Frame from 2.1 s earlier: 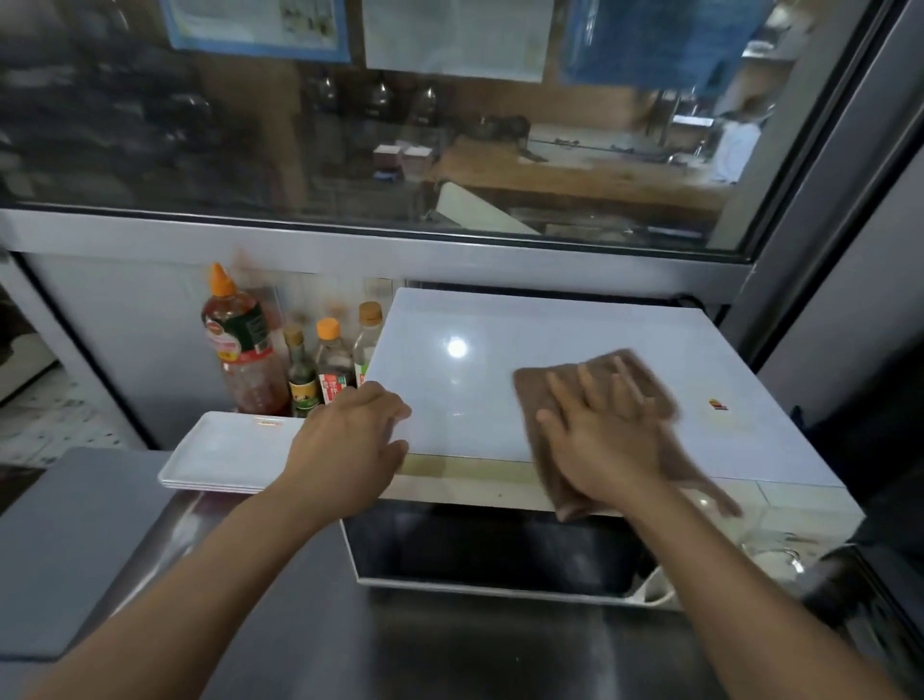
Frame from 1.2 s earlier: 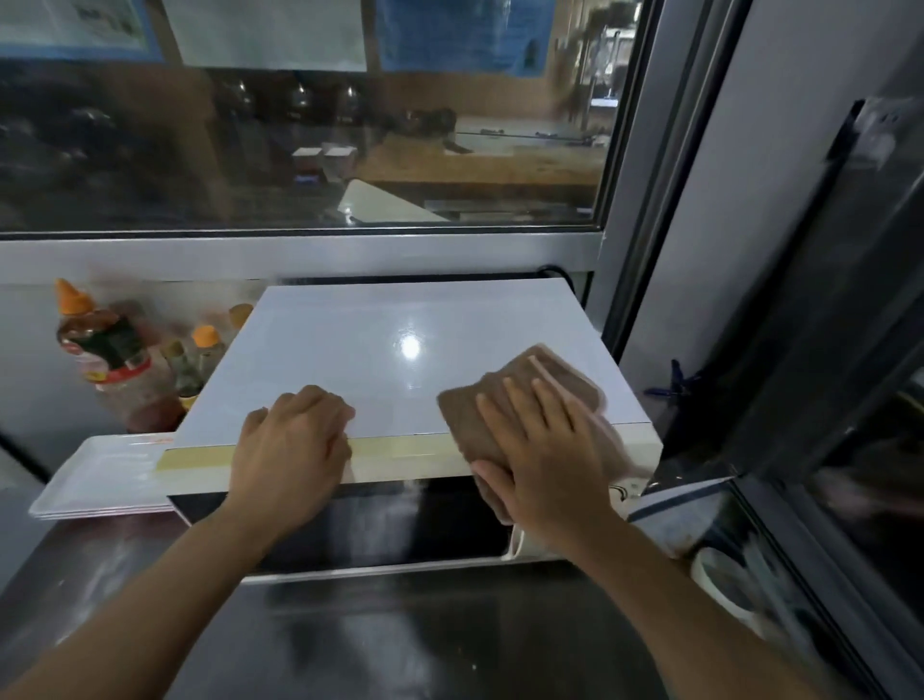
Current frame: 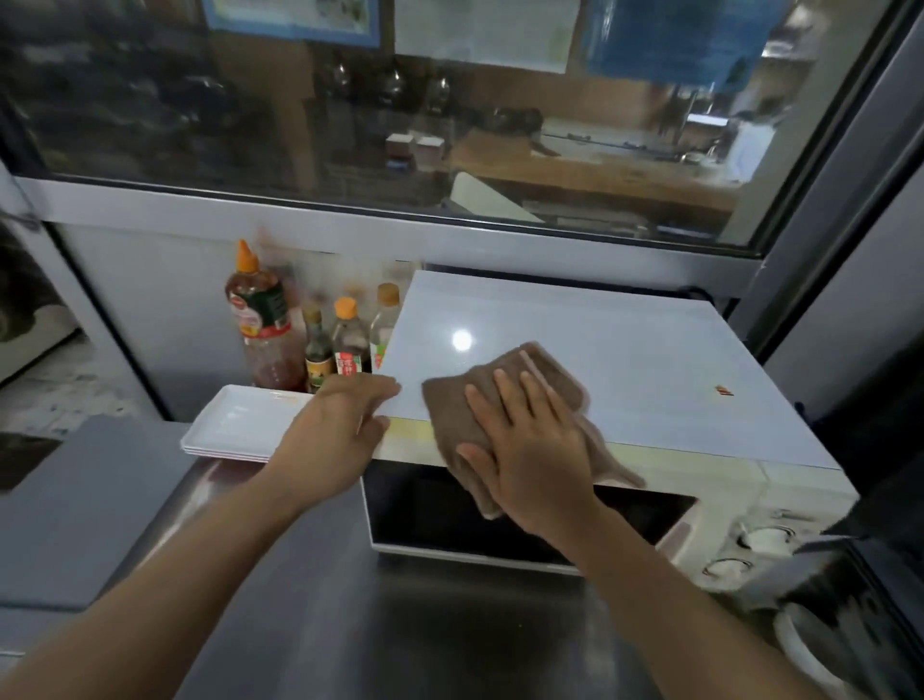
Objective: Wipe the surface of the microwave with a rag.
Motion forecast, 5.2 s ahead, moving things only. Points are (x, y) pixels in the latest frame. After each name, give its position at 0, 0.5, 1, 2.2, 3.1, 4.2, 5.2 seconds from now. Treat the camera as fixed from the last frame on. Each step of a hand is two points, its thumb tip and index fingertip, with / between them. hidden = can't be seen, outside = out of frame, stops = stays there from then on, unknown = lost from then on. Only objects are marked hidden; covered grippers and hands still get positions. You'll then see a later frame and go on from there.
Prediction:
brown rag: (508, 423) (577, 436) (509, 425) (706, 432) (710, 338) (712, 347) (625, 312)
left hand: (378, 411)/(395, 380) (345, 419)/(372, 383) (376, 410)/(397, 357) (643, 398)/(625, 384) (645, 325)/(668, 310) (594, 319)/(602, 309) (516, 314)/(526, 294)
right hand: (464, 428)/(481, 391) (532, 437)/(550, 408) (476, 443)/(486, 400) (750, 413)/(763, 367) (745, 360)/(748, 350) (715, 326)/(720, 303) (628, 297)/(620, 276)

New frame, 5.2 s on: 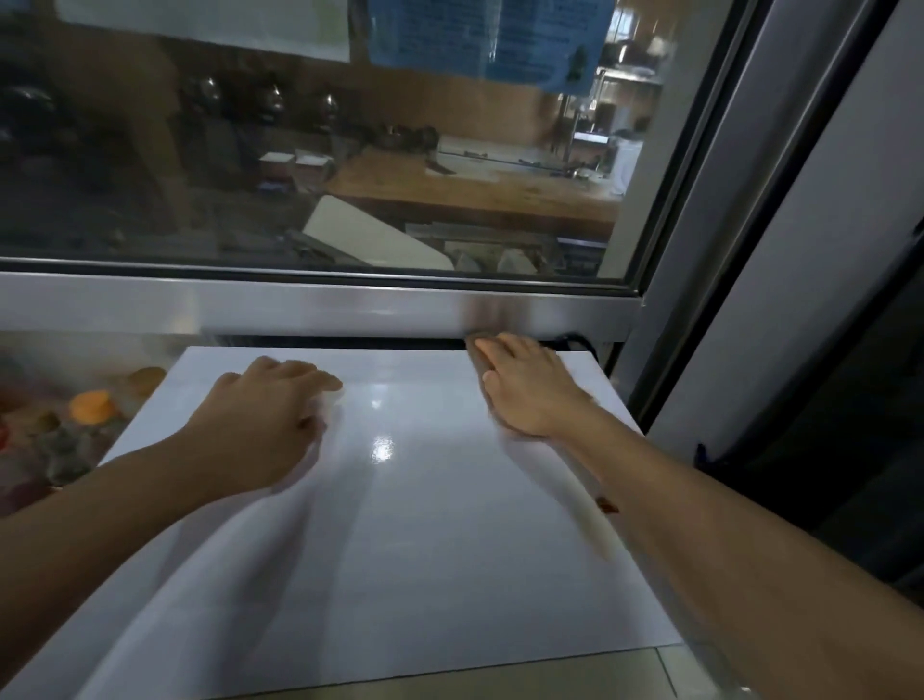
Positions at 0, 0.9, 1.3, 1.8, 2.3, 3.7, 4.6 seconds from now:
brown rag: (488, 378) (280, 389) (390, 387) (219, 397) (123, 492) (472, 416) (686, 572)
left hand: (321, 410)/(342, 374) (154, 457)/(181, 414) (145, 454)/(177, 413) (57, 507)/(60, 464) (34, 547)/(17, 492) (334, 519)/(331, 465) (467, 563)/(463, 515)
right hand: (487, 361)/(478, 331) (270, 368)/(263, 336) (377, 361)/(376, 335) (175, 359)/(166, 372) (195, 497)/(85, 466) (478, 422)/(442, 381) (708, 569)/(643, 486)

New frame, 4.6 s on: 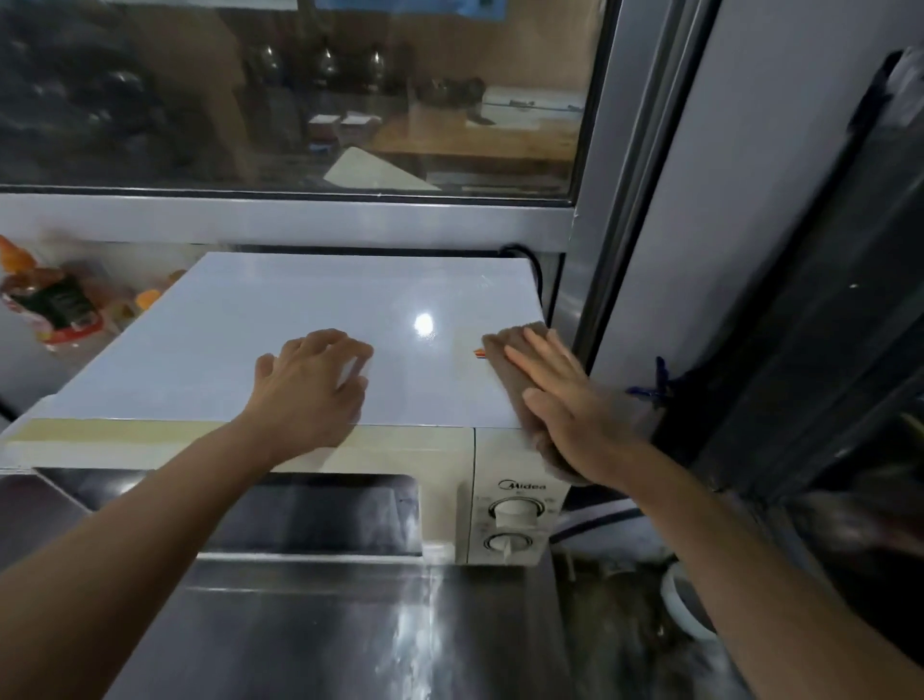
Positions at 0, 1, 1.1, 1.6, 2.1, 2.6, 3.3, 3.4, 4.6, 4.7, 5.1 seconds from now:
brown rag: (523, 393) (436, 430) (439, 427) (251, 427) (133, 423) (164, 425) (147, 349) (153, 351) (168, 438) (210, 438) (505, 449)
left hand: (359, 375)/(370, 353) (226, 399)/(251, 371) (180, 402)/(204, 378) (87, 416)/(128, 387) (62, 417)/(87, 378) outside/(7, 369) outside outside (65, 439)/(113, 413) (116, 437)/(144, 412) (323, 450)/(366, 422)
right hand: (526, 382)/(506, 336) (424, 490)/(424, 375) (413, 483)/(428, 373) (219, 480)/(251, 365) (79, 461)/(129, 355) (98, 460)/(181, 367) (81, 323)/(143, 321) (92, 322)/(147, 317) (153, 462)/(173, 378) (204, 461)/(212, 383) (495, 465)/(511, 401)

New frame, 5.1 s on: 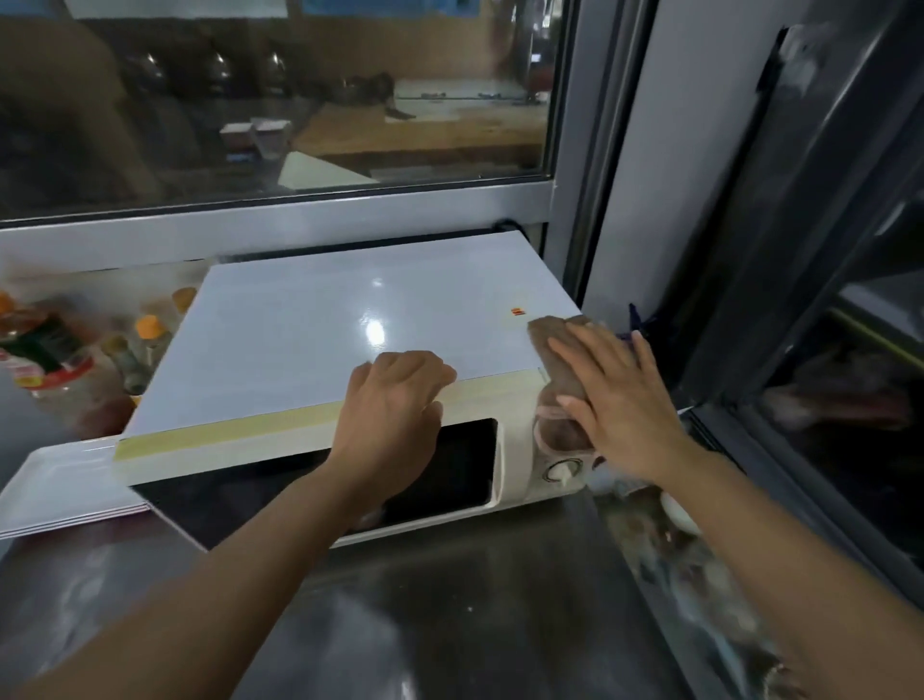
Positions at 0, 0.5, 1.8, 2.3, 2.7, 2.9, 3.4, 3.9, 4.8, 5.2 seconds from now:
brown rag: (563, 382) (596, 403) (585, 415) (526, 435) (524, 432) (524, 433) (503, 516) (514, 473) (577, 431) (600, 461)
left hand: (421, 409)/(446, 382) (486, 390)/(493, 371) (475, 388)/(502, 362) stops
right hand: (562, 395)/(556, 345) (607, 389)/(615, 344) (569, 416)/(619, 381) (492, 448)/(526, 399) (502, 438)/(547, 410) (498, 436)/(543, 408) (497, 508)/(549, 479) (510, 475)/(541, 443) (556, 429)/(574, 425) (605, 427)/(615, 441)

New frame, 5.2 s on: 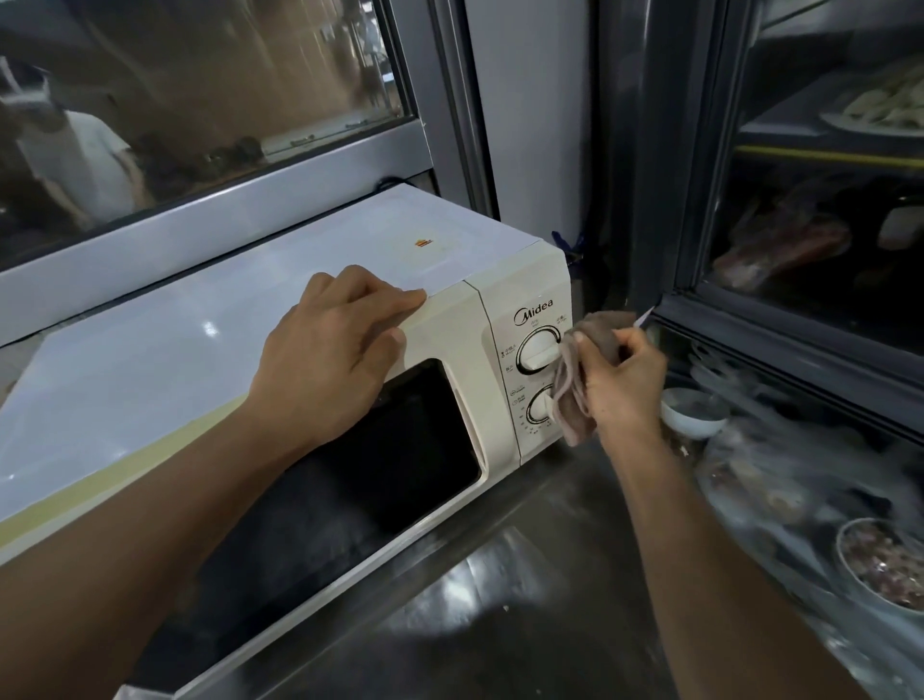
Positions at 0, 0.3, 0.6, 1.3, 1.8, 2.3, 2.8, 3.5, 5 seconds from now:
brown rag: (580, 372) (556, 389) (541, 397) (581, 419) (580, 407) (512, 476) (521, 434) (513, 491) (578, 317)
right hand: (570, 334)/(587, 342) (543, 391)/(553, 380) (558, 407)/(550, 375) (573, 398)/(581, 386) (567, 394)/(580, 381) (537, 459)/(525, 432) (534, 445)/(531, 411) (527, 473)/(531, 463) (582, 307)/(577, 279)

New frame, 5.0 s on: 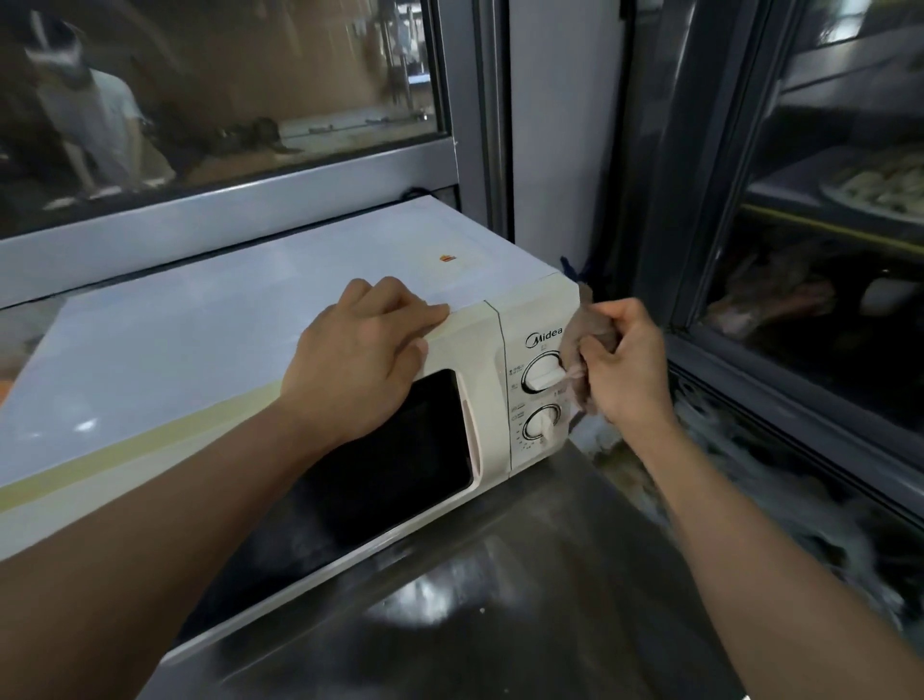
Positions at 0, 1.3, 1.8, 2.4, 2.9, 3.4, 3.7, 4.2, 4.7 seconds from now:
brown rag: (583, 346) (534, 483) (478, 503) (479, 337) (491, 468) (498, 446) (494, 488) (437, 529) (423, 437)
left hand: (419, 334)/(445, 302) (416, 332)/(443, 300) (412, 335)/(436, 303) (296, 389)/(339, 360) (298, 386)/(343, 355) (299, 384)/(341, 353) (300, 385)/(339, 352) (292, 384)/(342, 344) (196, 415)/(257, 386)
right hand: (588, 337)/(587, 312) (564, 464)/(562, 454) (501, 491)/(506, 481) (457, 362)/(485, 327) (471, 471)/(486, 450) (477, 447)/(497, 428) (475, 491)/(503, 475) (454, 503)/(470, 491) (411, 465)/(440, 421)

